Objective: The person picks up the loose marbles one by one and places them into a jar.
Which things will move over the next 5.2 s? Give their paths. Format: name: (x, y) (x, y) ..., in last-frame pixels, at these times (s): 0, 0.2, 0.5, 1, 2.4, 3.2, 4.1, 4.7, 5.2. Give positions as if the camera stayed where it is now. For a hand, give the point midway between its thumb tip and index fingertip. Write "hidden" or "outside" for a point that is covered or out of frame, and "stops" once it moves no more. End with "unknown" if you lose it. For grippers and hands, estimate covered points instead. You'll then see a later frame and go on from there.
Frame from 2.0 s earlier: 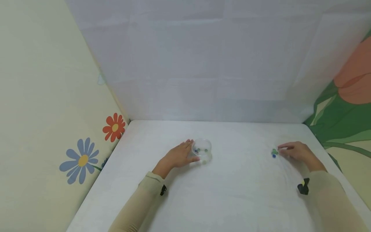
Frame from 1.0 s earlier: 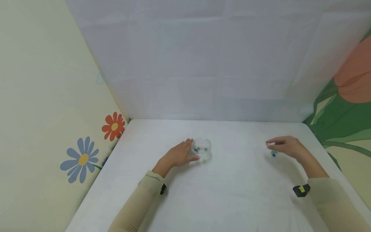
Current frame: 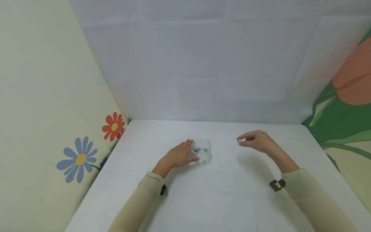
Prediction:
clear whitish marble: (238, 141) (234, 142) (229, 142) (218, 143) hidden hidden hidden hidden hidden
right hand: (232, 141) (228, 142) (223, 142) (212, 143) (199, 146) (212, 144) (236, 143) (251, 143) (260, 145)

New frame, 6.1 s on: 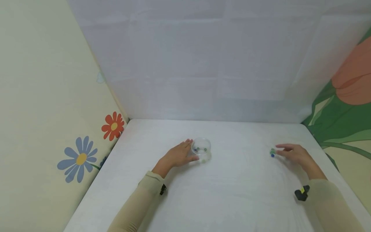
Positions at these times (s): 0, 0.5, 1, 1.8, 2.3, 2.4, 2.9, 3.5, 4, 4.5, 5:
green glass marble: (275, 152) (275, 152) (275, 151) (276, 151) (274, 147) (273, 146) (267, 143) (258, 141) (250, 139) (243, 139) (232, 139)
right hand: (270, 149) (271, 150) (270, 151) (271, 150) (269, 147) (268, 146) (261, 143) (252, 141) (244, 139) (236, 138) (226, 139)

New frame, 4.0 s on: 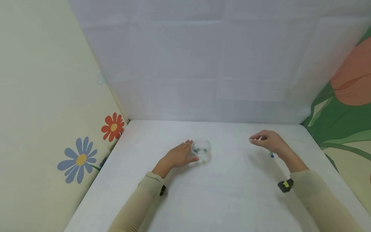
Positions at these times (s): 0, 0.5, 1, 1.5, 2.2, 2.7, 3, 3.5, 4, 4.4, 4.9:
green glass marble: (250, 140) (242, 140) (231, 140) (221, 140) (210, 142) (207, 143) (205, 146) (202, 149) stops
right hand: (244, 140) (236, 139) (226, 140) (215, 140) (205, 142) (201, 144) (201, 143) (204, 141) (215, 139) (228, 140) (248, 143)

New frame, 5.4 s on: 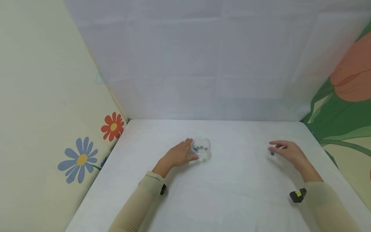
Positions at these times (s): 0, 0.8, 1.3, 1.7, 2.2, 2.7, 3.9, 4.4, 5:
blue glass marble: (272, 153) (272, 153) (273, 153) (272, 152) (274, 148) (268, 144) (249, 140) (239, 139) (228, 138)
right hand: (263, 145) (270, 153) (268, 153) (268, 154) (268, 149) (262, 144) (242, 140) (231, 139) (221, 138)

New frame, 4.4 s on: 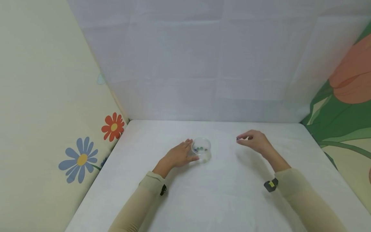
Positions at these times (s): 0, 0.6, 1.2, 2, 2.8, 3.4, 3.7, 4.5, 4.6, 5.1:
blue glass marble: (238, 139) (227, 138) (219, 139) (206, 142) hidden hidden hidden hidden hidden hidden
right hand: (231, 140) (221, 139) (212, 139) (200, 142) (198, 141) (209, 139) (215, 139) (235, 138) (239, 138) (253, 139)

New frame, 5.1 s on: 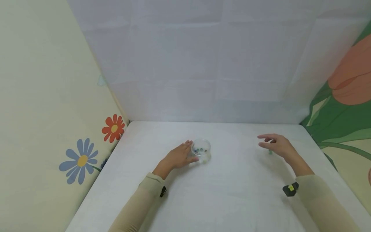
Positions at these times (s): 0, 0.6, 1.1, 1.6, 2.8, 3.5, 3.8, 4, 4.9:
right hand: (252, 140) (261, 144) (268, 146) (268, 148) (265, 148) (265, 148) (265, 149) (265, 150) (261, 144)

